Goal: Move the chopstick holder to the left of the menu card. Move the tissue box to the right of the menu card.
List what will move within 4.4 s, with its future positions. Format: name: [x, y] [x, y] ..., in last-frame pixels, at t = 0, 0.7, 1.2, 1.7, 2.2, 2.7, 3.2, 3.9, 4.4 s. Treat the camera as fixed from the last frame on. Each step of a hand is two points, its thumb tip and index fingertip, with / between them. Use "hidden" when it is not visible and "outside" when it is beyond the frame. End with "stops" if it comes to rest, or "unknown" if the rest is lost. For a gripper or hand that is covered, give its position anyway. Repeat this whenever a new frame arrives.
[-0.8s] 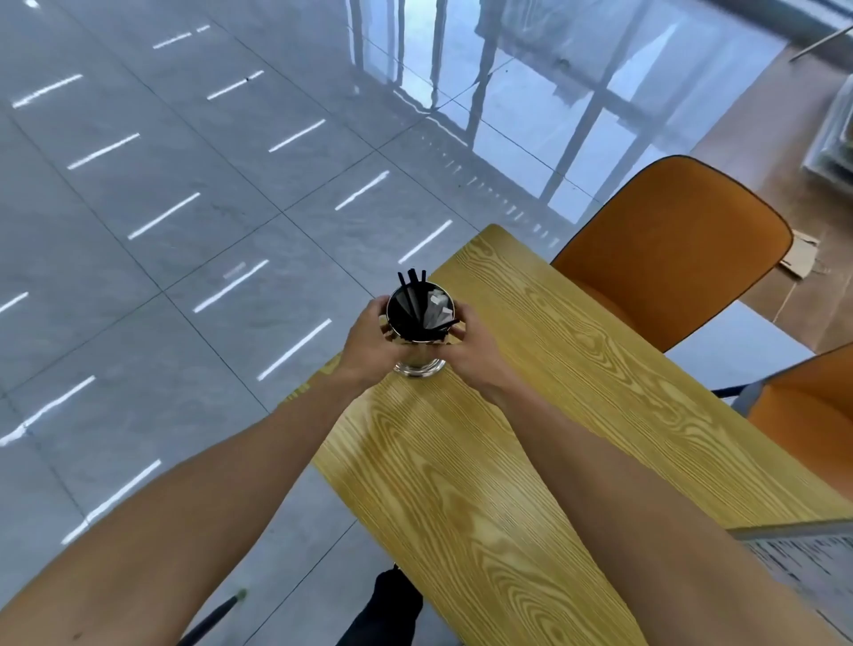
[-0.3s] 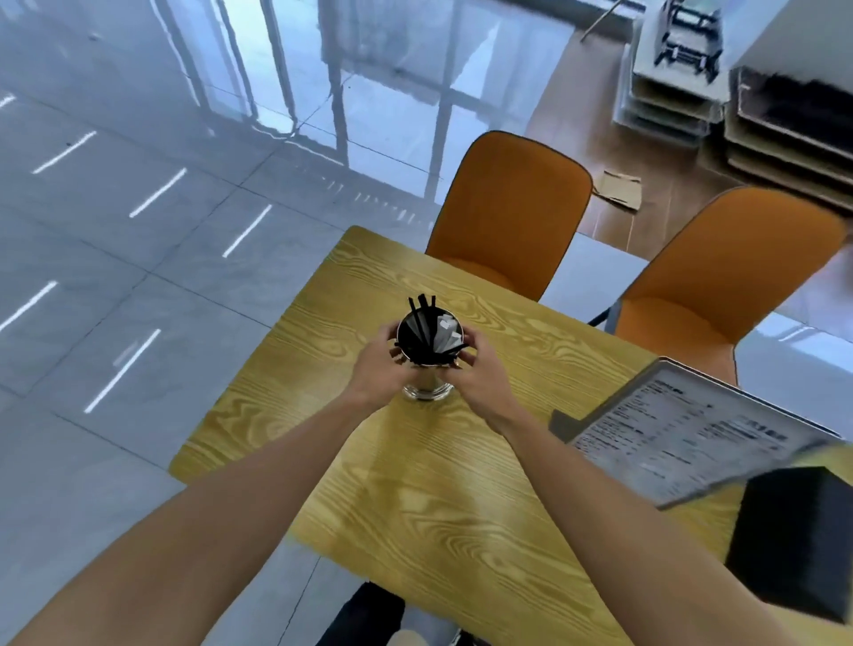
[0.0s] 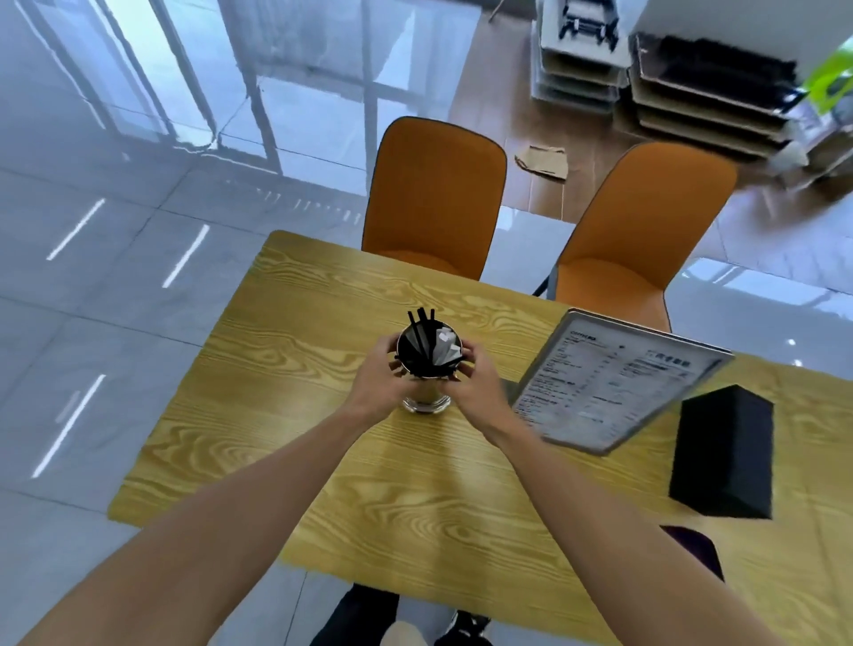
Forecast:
metal chopstick holder: [429, 364] [473, 381] [480, 382] stops
black tissue box: [724, 452] [724, 452] [724, 452] [724, 452] [724, 452] [716, 442] [690, 451] [696, 448] [683, 453]
left hand: [441, 382]/[413, 335] [486, 402]/[457, 352] [486, 402]/[460, 358] [568, 465]/[533, 444] [741, 473]/[704, 453] [720, 478]/[706, 468] [680, 470]/[643, 452] [670, 456]/[646, 445] [655, 472]/[635, 460]
right hand: [430, 382]/[452, 343] [473, 396]/[498, 381] [488, 399]/[504, 393] [612, 427]/[606, 443] [777, 458]/[796, 460] [732, 453]/[733, 463] [682, 486]/[702, 475] [740, 472]/[747, 455] [730, 471]/[747, 462]

